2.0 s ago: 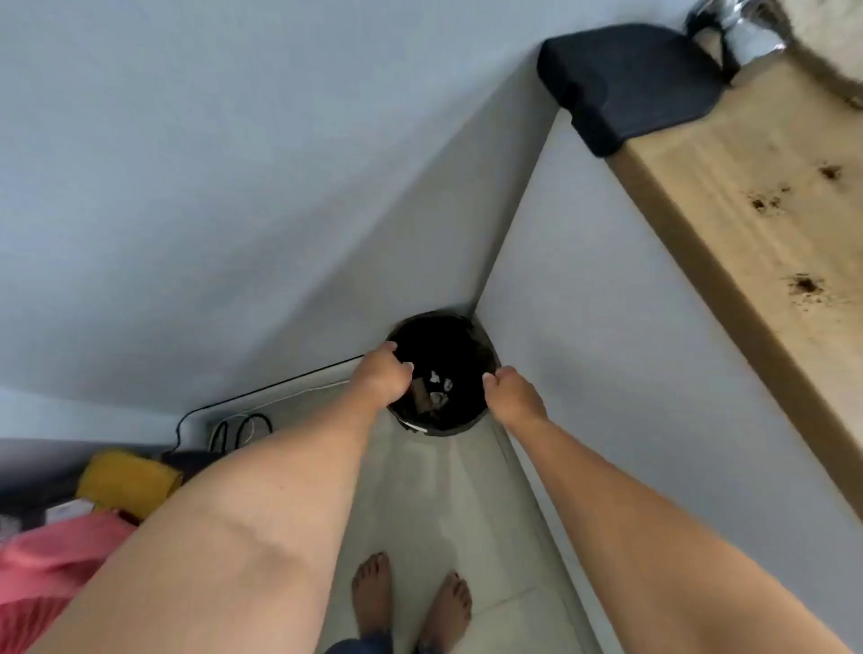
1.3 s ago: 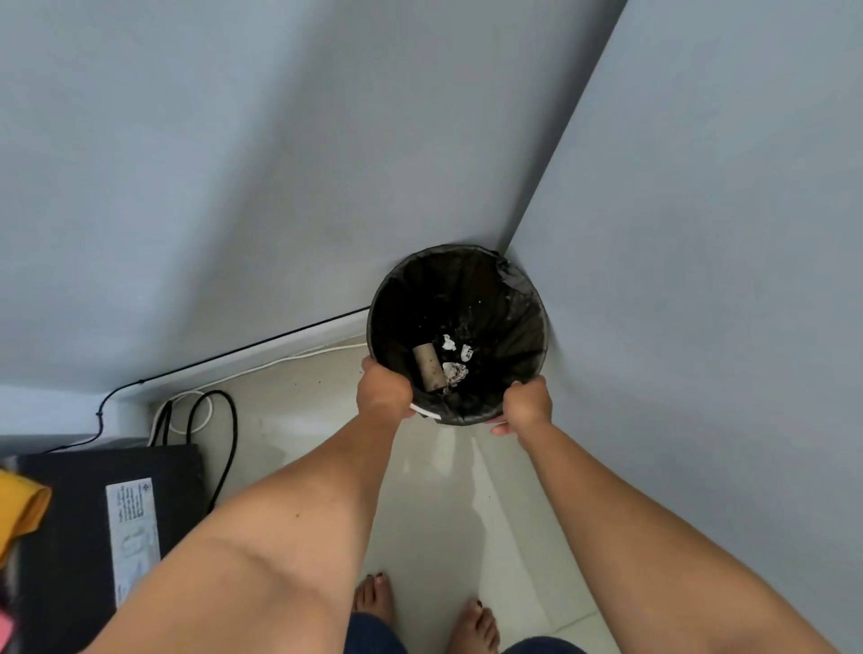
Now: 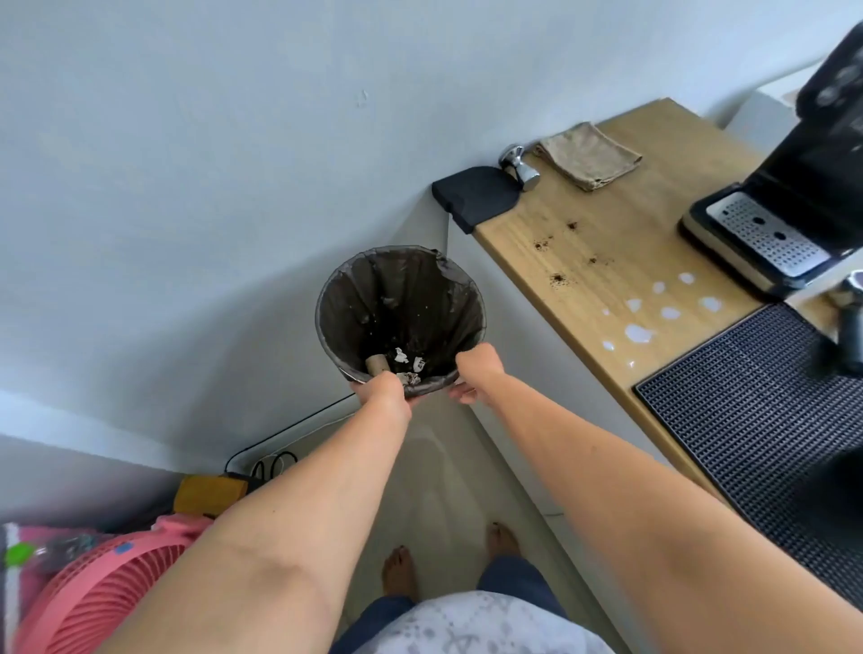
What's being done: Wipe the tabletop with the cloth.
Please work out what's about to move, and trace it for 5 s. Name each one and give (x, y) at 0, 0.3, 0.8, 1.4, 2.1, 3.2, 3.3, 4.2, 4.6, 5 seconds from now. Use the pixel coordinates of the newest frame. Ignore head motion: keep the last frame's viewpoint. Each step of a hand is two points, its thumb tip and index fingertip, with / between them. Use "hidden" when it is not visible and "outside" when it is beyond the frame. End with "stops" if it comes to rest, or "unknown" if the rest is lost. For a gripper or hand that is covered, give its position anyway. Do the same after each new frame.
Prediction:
black lined trash bin: (401, 320) (400, 308) (410, 286) (399, 288) (420, 293) (440, 306) (442, 308) (445, 318) stops
beige cloth: (589, 155) (589, 155) (589, 155) (590, 154) (620, 194) (556, 180) (607, 183) (549, 200) (616, 234) (457, 297)
left hand: (388, 378)/(365, 368) (404, 370)/(372, 364) (418, 343)/(406, 349) (436, 348)/(405, 347) (446, 360)/(407, 356) (456, 378)/(402, 365) (458, 381)/(402, 366) (443, 386)/(403, 372) (449, 392)/(404, 379) (430, 385)/(407, 378)
right hand: (467, 367)/(458, 372) (488, 293)/(488, 281) (570, 190)/(577, 172) (570, 160)/(576, 146) (607, 191)/(607, 189) (574, 170)/(566, 160) (617, 178)/(610, 176) (572, 199)/(568, 185) (611, 250)/(602, 239) (479, 295)/(471, 288)

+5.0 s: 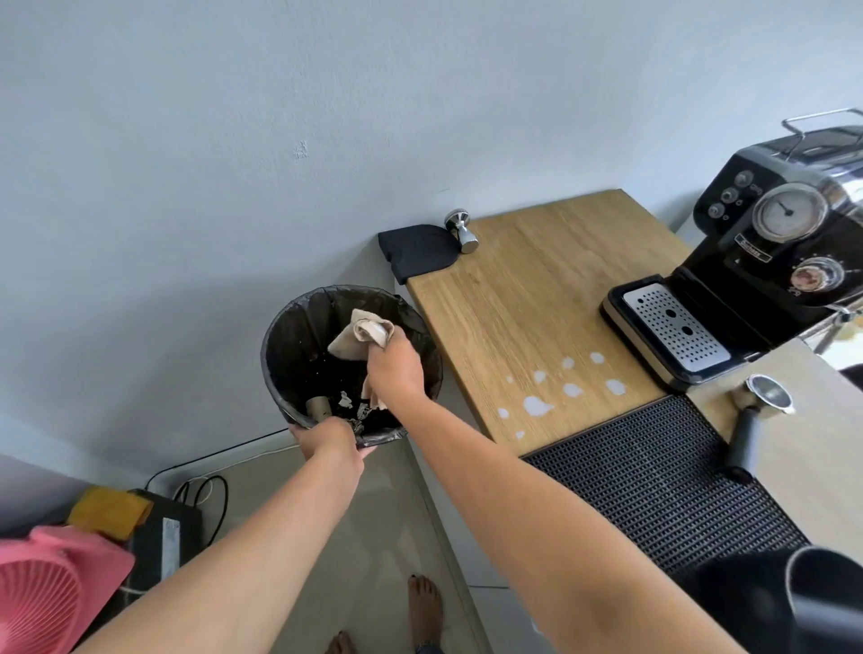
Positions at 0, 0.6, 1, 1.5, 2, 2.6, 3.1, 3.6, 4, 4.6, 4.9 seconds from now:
black lined trash bin: (351, 365) (349, 358) (352, 363) (346, 349) (341, 336) (343, 336) (340, 338) (343, 337) (344, 338) (336, 343) (318, 358)
beige cloth: (364, 344) (543, 301) (375, 327) (557, 248) (412, 296) (539, 240) (388, 297) (477, 248) (483, 292) (483, 300) (483, 300)
left hand: (318, 428)/(303, 418) (307, 416)/(314, 415) (322, 418)/(318, 419) (315, 412)/(299, 406) (308, 394)/(304, 394) (310, 397)/(310, 390) (314, 397)/(308, 392) (311, 393)/(304, 391) (313, 397)/(308, 393) (319, 409)/(287, 392) (290, 425)/(273, 399)
right hand: (379, 345)/(378, 338) (532, 323)/(533, 319) (388, 333)/(385, 323) (554, 251)/(549, 251) (409, 315)/(412, 300) (538, 245)/(532, 250) (382, 308)/(383, 314) (485, 234)/(479, 237) (455, 316)/(461, 290) (392, 330)/(393, 307) (397, 367)/(414, 350)

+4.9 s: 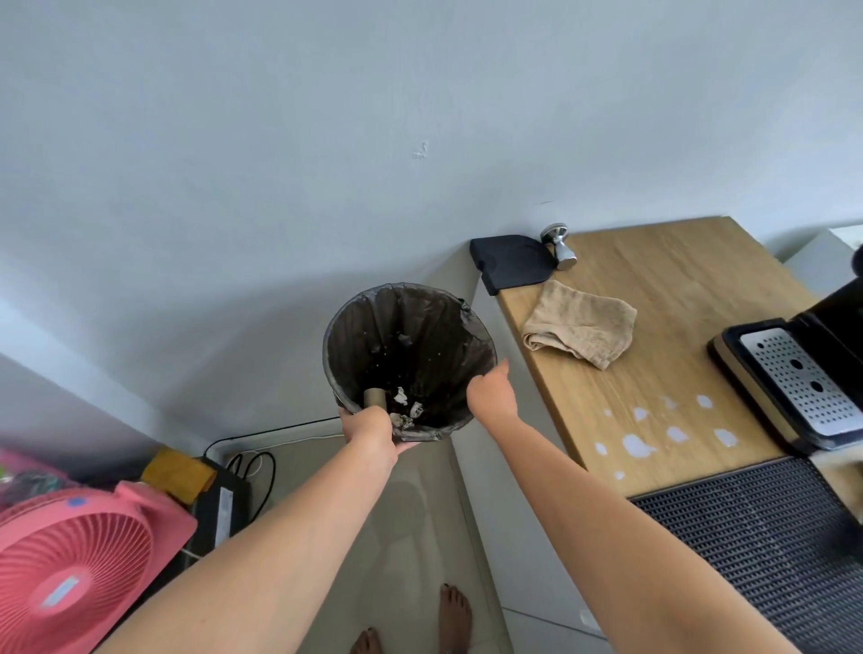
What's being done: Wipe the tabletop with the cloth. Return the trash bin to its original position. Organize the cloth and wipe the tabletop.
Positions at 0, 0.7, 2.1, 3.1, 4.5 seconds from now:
black lined trash bin: (410, 361) (409, 404) (414, 438) stops
beige cloth: (580, 324) (580, 324) (580, 324) (580, 324) (607, 311)
left hand: (374, 425)/(358, 395) (374, 434)/(367, 421) (386, 450)/(371, 441) (477, 311)/(495, 306) (568, 266)/(586, 274)
right hand: (483, 380)/(499, 364) (458, 427)/(456, 417) (445, 448)/(462, 446) (515, 345)/(504, 334) (651, 321)/(654, 313)

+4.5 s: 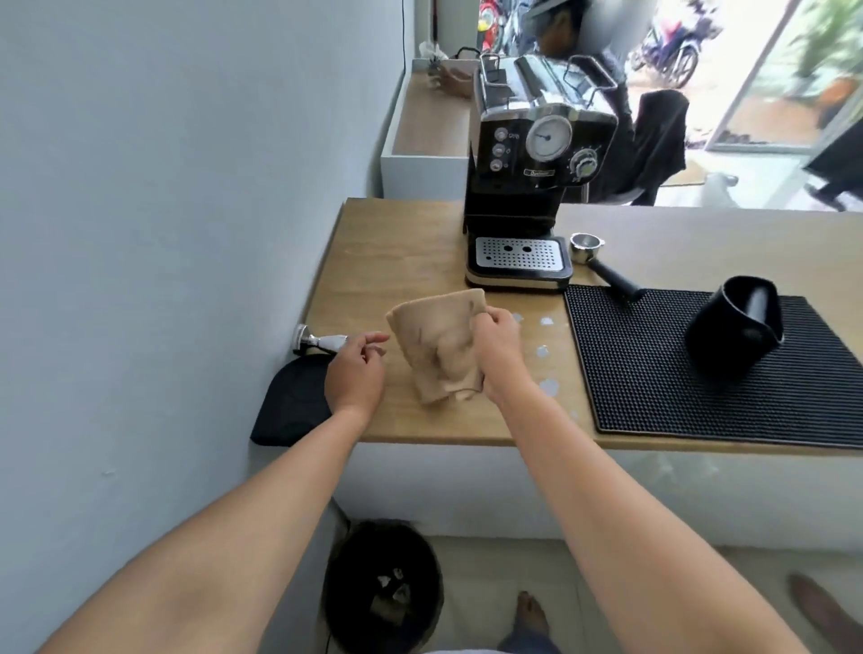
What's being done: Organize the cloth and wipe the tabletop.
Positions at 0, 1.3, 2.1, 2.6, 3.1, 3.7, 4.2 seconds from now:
beige cloth: (438, 344) (522, 326) (534, 343) (504, 382) (401, 390) (423, 377) (495, 325)
left hand: (368, 349)/(388, 339) (421, 345)/(406, 321) (404, 341)/(398, 319) (405, 355)/(401, 330) (354, 380)/(369, 372) (373, 385)/(378, 359) (401, 354)/(381, 331)
right hand: (481, 320)/(473, 314) (509, 317)/(534, 300) (521, 345)/(535, 319) (498, 387)/(502, 354) (385, 406)/(393, 367) (409, 390)/(414, 353) (479, 325)/(498, 299)

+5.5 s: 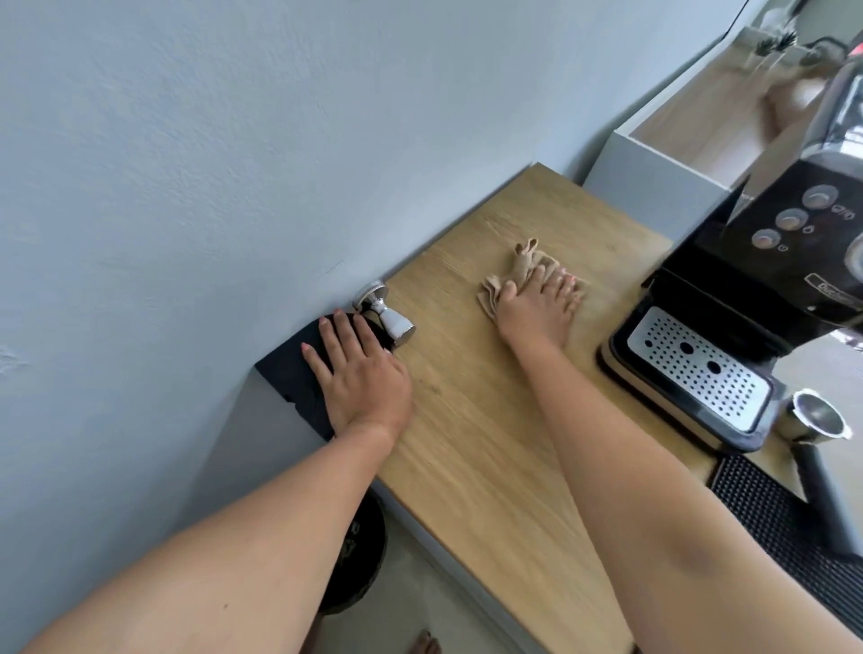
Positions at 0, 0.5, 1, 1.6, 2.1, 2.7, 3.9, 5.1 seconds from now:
beige cloth: (529, 283) (519, 294) (435, 271) (458, 296) (555, 385) (618, 503) (582, 501) (446, 472)
left hand: (382, 354)/(352, 318) (384, 353)/(352, 318) (384, 355)/(353, 321) (383, 358)/(355, 322) (383, 356)/(354, 322) (412, 399)/(406, 358) (467, 388)/(474, 351) (441, 381)/(459, 363)
right hand: (514, 285)/(547, 268) (509, 297)/(531, 272) (416, 284)/(435, 256) (442, 309)/(462, 280) (530, 383)/(574, 361) (592, 496)/(650, 484) (567, 502)/(613, 466) (415, 470)/(455, 432)

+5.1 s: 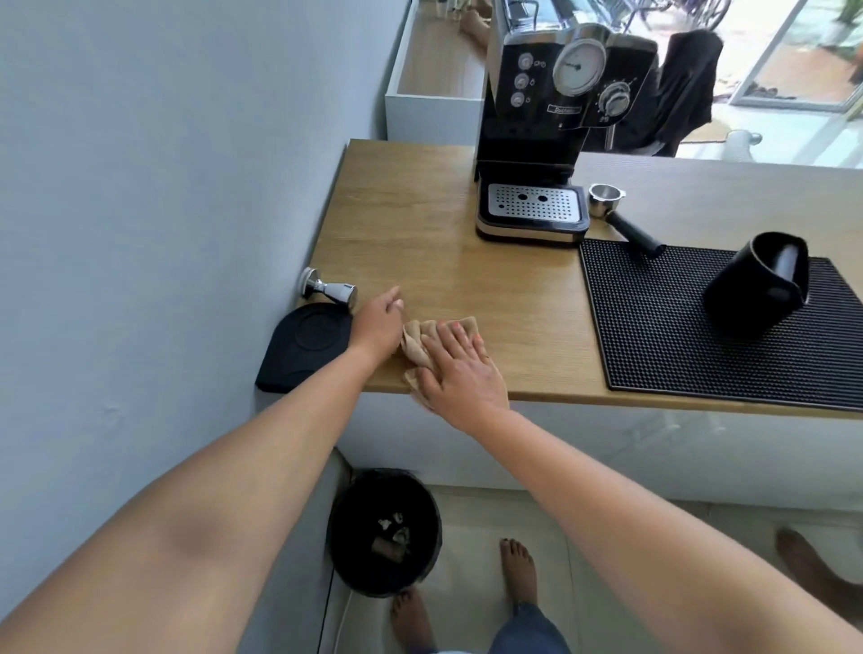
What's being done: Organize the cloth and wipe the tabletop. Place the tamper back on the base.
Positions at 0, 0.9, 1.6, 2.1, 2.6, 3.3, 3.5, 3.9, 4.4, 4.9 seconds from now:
beige cloth: (440, 351) (369, 407) (381, 275) (370, 232) (375, 216) (373, 218) (367, 201) (367, 208) stops
left hand: (396, 303)/(397, 288) (330, 389)/(341, 364) (326, 216)/(331, 229) (332, 179)/(325, 188) (345, 175)/(348, 155) (368, 196)/(361, 182) (347, 177)/(355, 171) (301, 263)/(314, 256) (289, 373)/(268, 396) (298, 377)/(295, 381)
right hand: (420, 363)/(427, 329) (373, 356)/(368, 371) (431, 232)/(420, 256) (399, 207)/(401, 213) (406, 199)/(401, 164) (382, 192)/(379, 186) (376, 190)/(367, 187) (343, 254)/(338, 256) (321, 302)/(329, 270) (326, 291)/(330, 278)

